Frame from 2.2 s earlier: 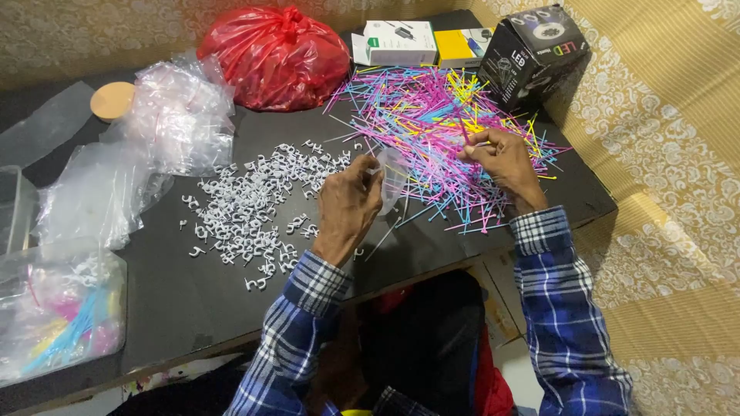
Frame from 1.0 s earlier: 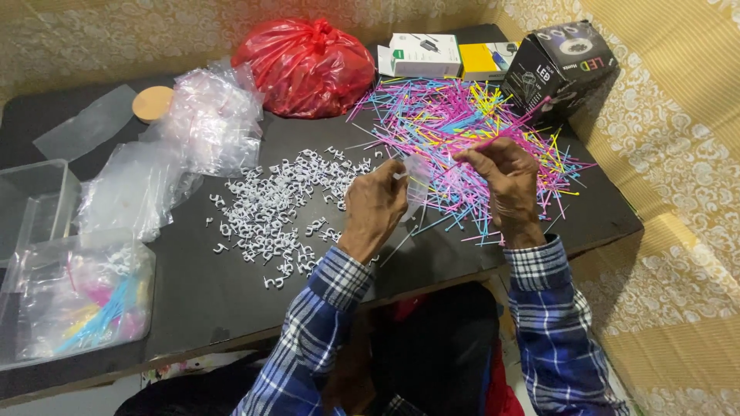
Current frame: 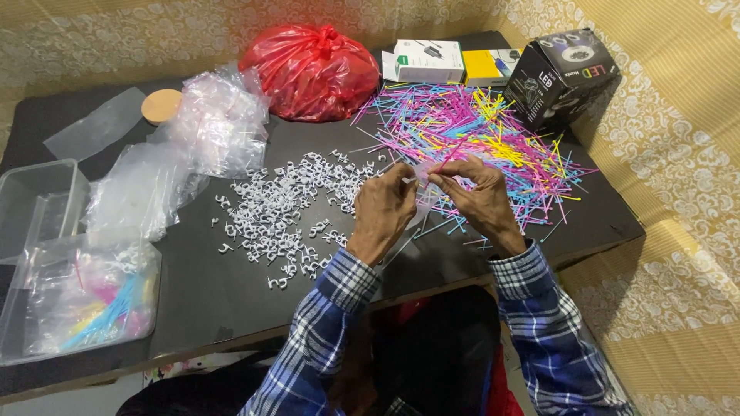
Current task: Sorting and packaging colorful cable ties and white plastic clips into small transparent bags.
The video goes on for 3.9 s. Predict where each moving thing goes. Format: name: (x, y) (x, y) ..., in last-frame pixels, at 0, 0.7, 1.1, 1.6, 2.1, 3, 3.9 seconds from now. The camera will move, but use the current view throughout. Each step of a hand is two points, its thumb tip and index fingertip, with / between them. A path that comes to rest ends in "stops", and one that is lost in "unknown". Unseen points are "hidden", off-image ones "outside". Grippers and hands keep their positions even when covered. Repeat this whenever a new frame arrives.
right hand: (430, 179)/(429, 173) (428, 185)/(428, 179) (424, 185)/(423, 181) (434, 177)/(430, 172) (486, 191)/(479, 183) (488, 174)/(473, 170) (484, 167)/(484, 161)

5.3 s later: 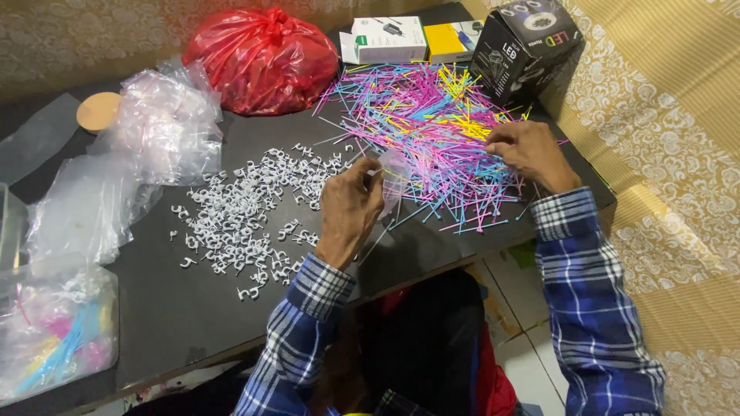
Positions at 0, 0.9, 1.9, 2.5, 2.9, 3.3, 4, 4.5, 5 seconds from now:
pink cable tie: hidden (464, 131) (396, 151) hidden hidden hidden hidden hidden hidden
right hand: (488, 150)/(485, 147) (447, 151)/(447, 144) (390, 179)/(386, 160) (434, 145)/(428, 138) (441, 160)/(437, 160) (467, 149)/(462, 137) (471, 166)/(473, 159) (462, 164)/(477, 149) (450, 157)/(444, 150)

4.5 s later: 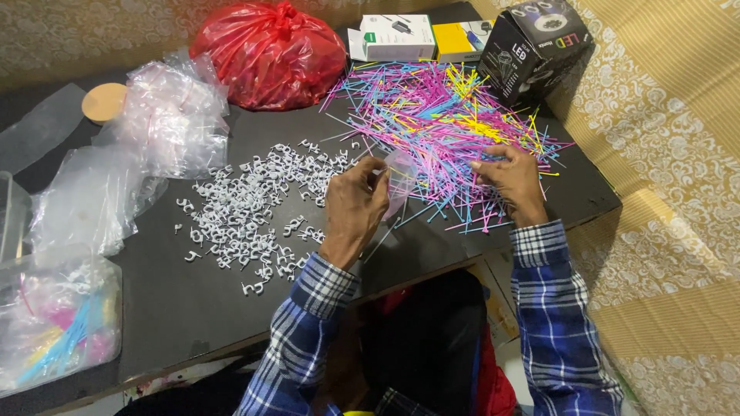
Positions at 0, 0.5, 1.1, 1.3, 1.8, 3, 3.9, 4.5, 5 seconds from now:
pink cable tie: hidden (460, 161) (475, 130) (427, 148) hidden hidden hidden hidden hidden
pink cable tie: hidden hidden hidden hidden hidden hidden (461, 127) (401, 167) hidden
right hand: (471, 165)/(486, 149) (460, 157)/(454, 149) (460, 137)/(458, 133) (418, 155)/(420, 146) (452, 149)/(448, 139) (460, 166)/(459, 164) (452, 144)/(457, 135) (407, 171)/(404, 157) (462, 150)/(459, 149)

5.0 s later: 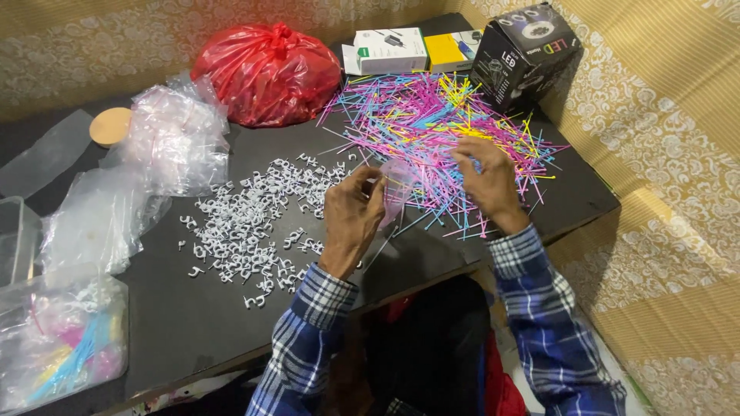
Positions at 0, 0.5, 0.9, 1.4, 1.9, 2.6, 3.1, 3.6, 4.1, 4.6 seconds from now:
pink cable tie: hidden hidden hidden hidden hidden hidden hidden (459, 148) (449, 132) (384, 169)
right hand: (454, 156)/(451, 155) (466, 156)/(466, 155) (455, 163)/(456, 161) (465, 153)/(464, 150) (445, 167)/(446, 163) (453, 154)/(450, 146) (446, 158)/(442, 154) (454, 159)/(452, 149) (440, 140)/(441, 136) (381, 175)/(379, 166)

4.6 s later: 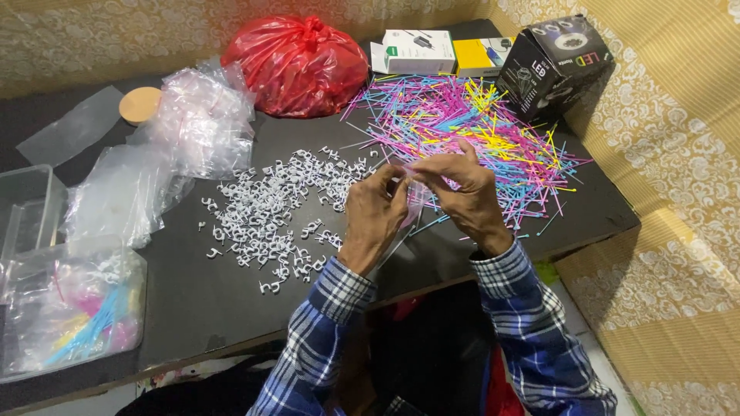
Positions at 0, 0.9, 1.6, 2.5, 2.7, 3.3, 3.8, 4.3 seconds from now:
right hand: (411, 175)/(410, 166) (483, 163)/(485, 162) (493, 173)/(495, 171) (490, 168)/(490, 159) (482, 162)/(481, 154) (439, 172)/(433, 159) (468, 168)/(465, 166) (481, 164)/(477, 154)

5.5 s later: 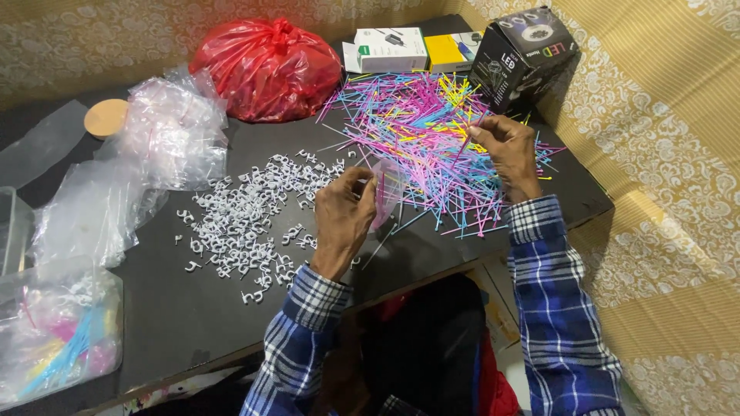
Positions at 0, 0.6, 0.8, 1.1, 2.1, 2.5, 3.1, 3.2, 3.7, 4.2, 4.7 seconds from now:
small transparent plastic bag: (386, 192) (384, 192) (382, 192) (381, 195) (385, 196) (391, 189) (393, 193) (394, 193) (374, 189) (366, 190) (365, 190)
pink cable tie: (467, 141) (466, 130) (466, 135) (466, 144) (464, 172) (439, 140) (391, 174) (391, 179) hidden hidden hidden
left hand: (376, 185)/(378, 180) (373, 185)/(377, 181) (370, 186)/(373, 182) (370, 186)/(372, 183) (374, 187)/(377, 183) (381, 178)/(384, 175) (386, 175)/(391, 174) (386, 175)/(391, 173) (359, 174)/(364, 174) (350, 178)/(355, 177) (351, 178)/(357, 176)
right hand: (467, 129)/(472, 122) (459, 142)/(455, 139) (451, 147)/(448, 132) (432, 156)/(428, 157) (459, 180)/(459, 174) (427, 157)/(432, 147) (399, 172)/(394, 164) (398, 173)/(392, 166) (419, 145)/(413, 142) (411, 137)/(408, 140) (423, 126)/(412, 118)

